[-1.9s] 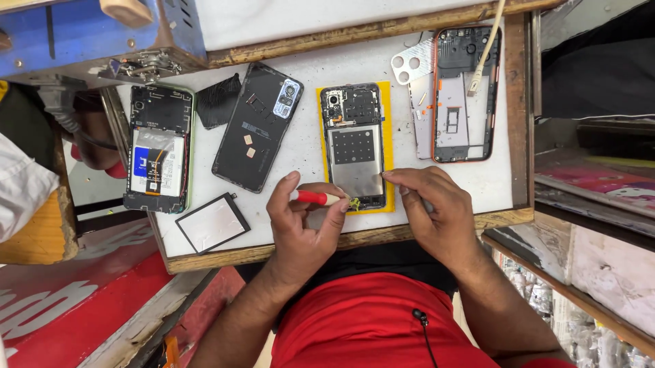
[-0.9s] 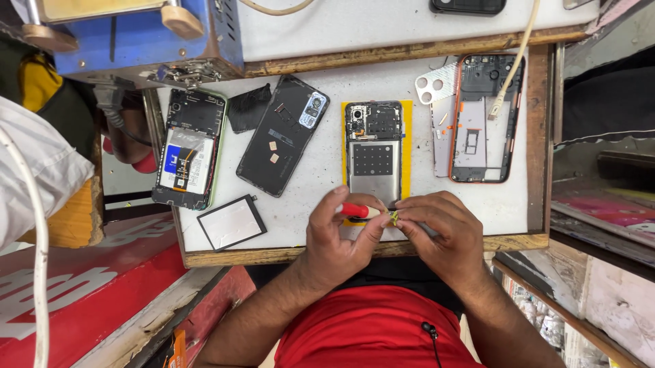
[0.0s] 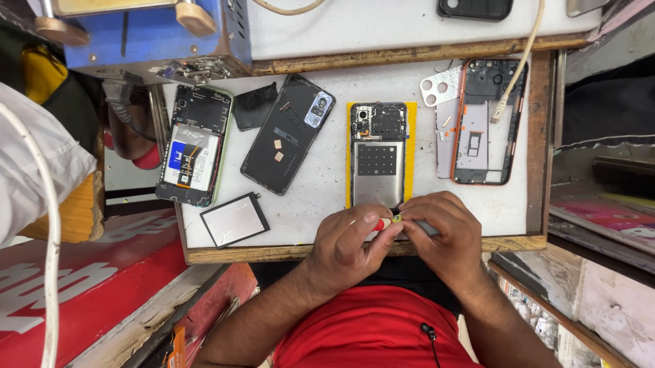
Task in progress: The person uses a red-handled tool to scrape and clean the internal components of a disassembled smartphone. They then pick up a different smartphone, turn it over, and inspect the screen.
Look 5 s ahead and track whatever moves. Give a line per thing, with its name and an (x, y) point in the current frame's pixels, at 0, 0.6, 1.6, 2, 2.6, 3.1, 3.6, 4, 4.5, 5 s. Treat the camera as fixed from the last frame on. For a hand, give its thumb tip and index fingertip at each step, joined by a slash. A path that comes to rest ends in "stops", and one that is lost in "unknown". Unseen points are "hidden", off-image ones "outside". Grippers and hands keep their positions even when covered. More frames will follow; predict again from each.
red-handled screwdriver: (381, 224) (353, 123) (370, 113) (369, 115) (369, 115) (367, 117) (370, 120) (364, 117) (357, 113) (293, 108)
left hand: (400, 229)/(375, 214) (372, 128)/(345, 97) (377, 123)/(374, 91) (372, 118)/(395, 82) (376, 120)/(397, 84) (371, 121)/(388, 84) (376, 121)/(388, 87) (382, 122)/(396, 88) (369, 116)/(365, 83) (308, 107)/(261, 68)
right hand: (396, 219)/(404, 213) (384, 226)/(394, 190) stops

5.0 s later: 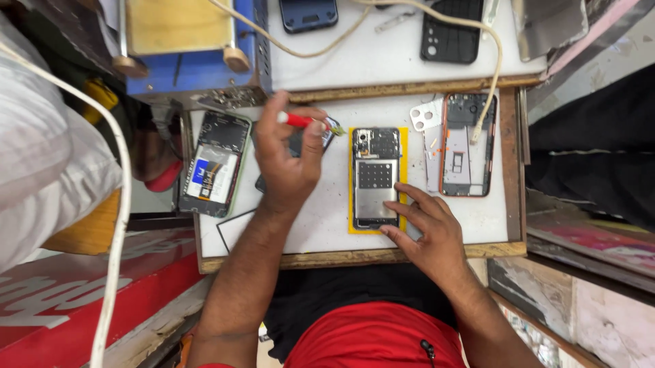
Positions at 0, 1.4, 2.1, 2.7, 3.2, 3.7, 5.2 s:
red-handled screwdriver: (306, 123) (314, 197) (367, 209) (379, 219) (386, 231) (326, 161) (374, 212)
left hand: (318, 123)/(284, 91) (329, 202)/(295, 173) (376, 221)/(355, 190) (391, 228)/(373, 208) (401, 239)/(400, 230) (344, 165)/(313, 146) (383, 224)/(365, 199)
right hand: (383, 233)/(388, 203) (393, 223)/(395, 205) (395, 225)/(398, 216) (395, 227)/(400, 221) (399, 229)/(403, 223) (397, 225)/(405, 198) (392, 232)/(396, 214)

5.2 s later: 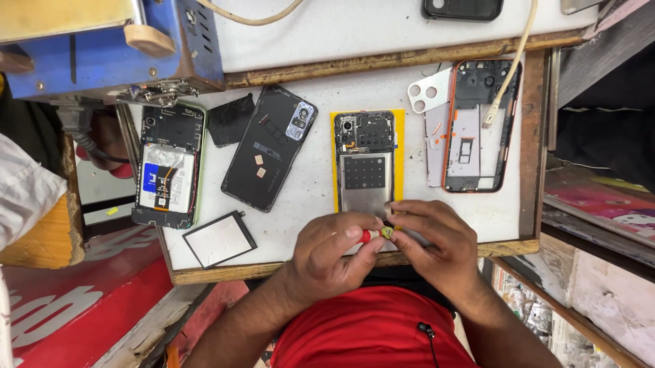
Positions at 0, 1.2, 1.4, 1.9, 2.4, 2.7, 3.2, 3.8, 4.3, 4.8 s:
red-handled screwdriver: (368, 235) (280, 213) (288, 200) (312, 177) (321, 187) (314, 204) (219, 208) (158, 161) (229, 154) (278, 141)
left hand: (380, 241)/(356, 228) (309, 210)/(269, 210) (316, 202)/(277, 196) (332, 182)/(309, 171) (336, 193)/(311, 173) (330, 205)/(299, 192) (246, 204)/(179, 190) (170, 163)/(165, 146) (250, 156)/(197, 129) (296, 144)/(238, 106)
right hand: (390, 235)/(395, 216) (421, 225)/(419, 207) (424, 223)/(420, 210) (429, 224)/(423, 211) (434, 218)/(427, 207) (436, 218)/(429, 209) (435, 217)/(425, 207) (433, 215)/(423, 204) (430, 214)/(422, 204) (410, 220)/(403, 206)

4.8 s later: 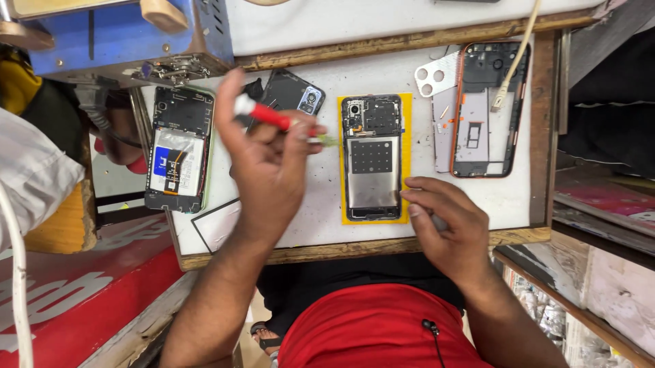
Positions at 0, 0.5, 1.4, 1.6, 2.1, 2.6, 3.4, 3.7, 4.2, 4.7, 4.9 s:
red-handled screwdriver: (283, 122) (307, 86) (328, 60) (331, 66) (336, 67) (339, 70) (336, 68) (346, 73) hidden hidden hidden
left hand: (300, 125)/(243, 86) (320, 86)/(269, 48) (339, 65)/(297, 19) (343, 70)/(300, 20) (347, 71)/(306, 21) (351, 75)/(312, 25) (344, 74)/(308, 30) (356, 84)/(329, 43) (395, 113)/(412, 74) (390, 100)/(416, 62) (394, 94)/(413, 58)

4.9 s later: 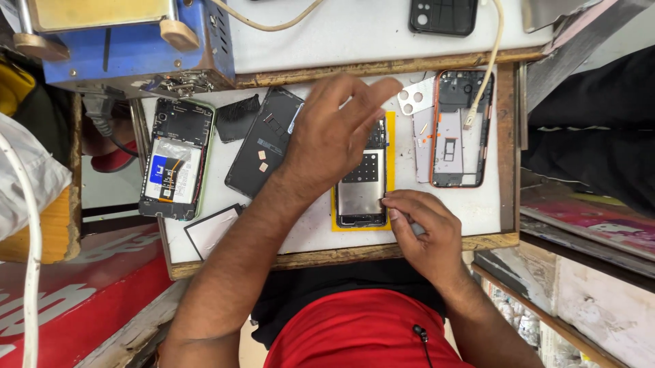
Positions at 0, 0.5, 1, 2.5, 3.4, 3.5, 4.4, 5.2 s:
backless smartphone with Meetoo screen film: (361, 170) (361, 170) (361, 170) (360, 185) (355, 183) (355, 180) (356, 177) (356, 174)
left hand: (380, 110)/(397, 79) (384, 109)/(398, 73) outside (353, 198)/(351, 165) (347, 188)/(348, 159) (346, 186)/(349, 156) (348, 187)/(346, 152) (347, 186)/(345, 150)
right hand: (394, 210)/(387, 201) (394, 208)/(386, 198) (388, 212)/(384, 199) (387, 218)/(375, 193) (388, 222)/(374, 185) (391, 236)/(376, 183) (386, 208)/(367, 174) (385, 241)/(371, 169)

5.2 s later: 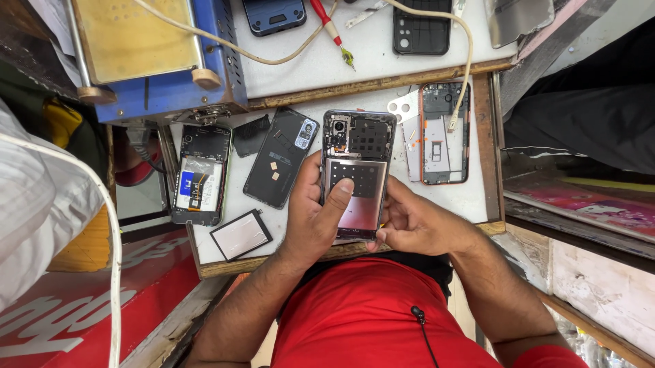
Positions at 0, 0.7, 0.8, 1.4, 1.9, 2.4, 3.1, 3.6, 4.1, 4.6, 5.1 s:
backless smartphone with Meetoo screen film: (355, 174) (379, 170) (354, 163) (342, 239) (356, 192) (354, 192) (357, 186) (320, 194) (303, 198) (309, 198) (311, 199)
left hand: (347, 183)/(344, 153) (367, 197)/(356, 163) (348, 183)/(339, 154) (324, 254)/(332, 216) (353, 206)/(352, 176) (361, 206)/(356, 180) (362, 208)/(358, 183) (331, 208)/(332, 193) (314, 210)/(314, 194) (318, 209)/(318, 193) (320, 212)/(319, 194)
right hand: (384, 230)/(368, 169) (369, 183)/(379, 134) (351, 199)/(357, 162) (365, 254)/(343, 231) (371, 211)/(357, 209) (392, 212)/(392, 187) (380, 205)/(381, 177) (376, 176)/(370, 157) outside outside outside

